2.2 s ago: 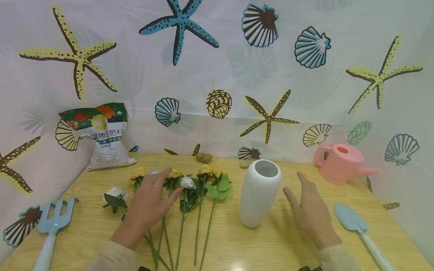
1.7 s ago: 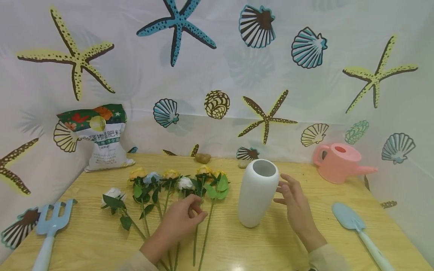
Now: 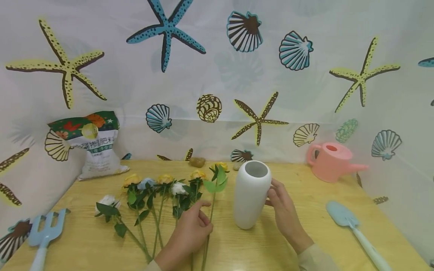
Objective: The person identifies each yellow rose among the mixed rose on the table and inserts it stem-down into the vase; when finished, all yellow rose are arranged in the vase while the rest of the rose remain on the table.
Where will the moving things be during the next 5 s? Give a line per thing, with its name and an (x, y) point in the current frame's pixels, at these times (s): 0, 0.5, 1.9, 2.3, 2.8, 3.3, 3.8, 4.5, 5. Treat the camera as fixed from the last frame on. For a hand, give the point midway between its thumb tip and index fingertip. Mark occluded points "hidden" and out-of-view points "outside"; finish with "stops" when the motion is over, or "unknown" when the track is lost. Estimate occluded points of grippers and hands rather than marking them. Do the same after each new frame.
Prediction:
yellow rose: (216, 188) (197, 157) (204, 119) (217, 120) (218, 120) (232, 119) (237, 127) (244, 141) (244, 145)
left hand: (207, 209) (203, 177) (226, 141) (236, 148) (223, 137) (234, 138) (240, 145) (243, 159) (241, 159)

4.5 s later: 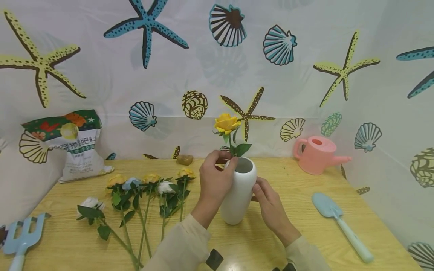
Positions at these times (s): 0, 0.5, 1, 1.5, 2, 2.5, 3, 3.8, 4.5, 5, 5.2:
yellow rose: (229, 138) (230, 142) (234, 145) stops
yellow rose: (184, 190) (184, 190) (184, 190) (184, 190) (184, 190) (184, 193) (180, 156) (164, 94) (212, 108) (213, 114) (213, 124)
left hand: (228, 156) (227, 156) (199, 164) (177, 187) (181, 201) (184, 203) (187, 171) (189, 126) (219, 138) (222, 144) (220, 147)

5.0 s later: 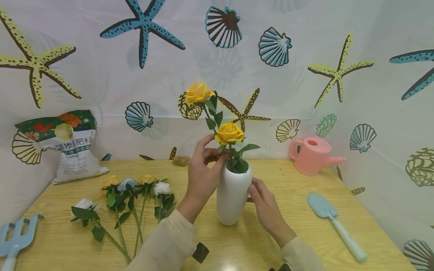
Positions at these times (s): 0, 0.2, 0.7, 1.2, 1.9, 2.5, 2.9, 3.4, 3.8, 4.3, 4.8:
yellow rose: (209, 113) (209, 123) (211, 132) (221, 141) stops
yellow rose: (145, 193) (145, 193) (145, 193) (145, 193) (145, 193) (145, 193) (145, 193) (145, 193) (145, 193) (136, 197) (134, 173)
left hand: (218, 144) (216, 147) (210, 142) (217, 152) (218, 159) (172, 171) (153, 184) (146, 195) (146, 200) (144, 201) (148, 182)

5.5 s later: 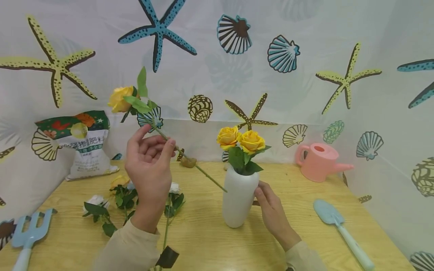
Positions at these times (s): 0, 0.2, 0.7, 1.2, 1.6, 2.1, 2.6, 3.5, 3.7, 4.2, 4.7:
yellow rose: (141, 108) (140, 103) (173, 106) (204, 120) (219, 134) (234, 147) (236, 151) (235, 156) stops
left hand: (161, 132) (164, 126) (190, 128) (213, 142) (220, 152) (223, 150) (225, 150) (220, 158) (209, 161) (164, 173) (126, 186)

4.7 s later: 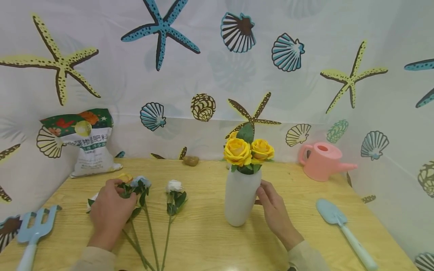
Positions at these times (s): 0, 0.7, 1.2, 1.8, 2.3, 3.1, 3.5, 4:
yellow rose: (125, 187) (125, 191) (126, 190) (128, 165) (167, 147) (202, 114) (200, 105) (205, 104)
left hand: (129, 184) (125, 191) (122, 188) (123, 166) (157, 151) (204, 130) stops

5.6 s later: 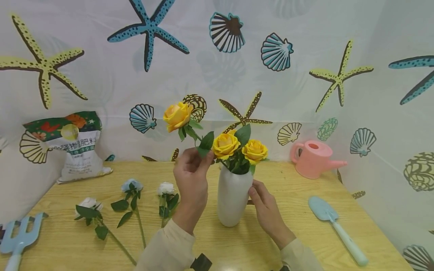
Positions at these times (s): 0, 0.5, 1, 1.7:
yellow rose: (189, 129) (197, 129) (205, 128) (216, 132)
left hand: (206, 150) (211, 153) (214, 152) (220, 161)

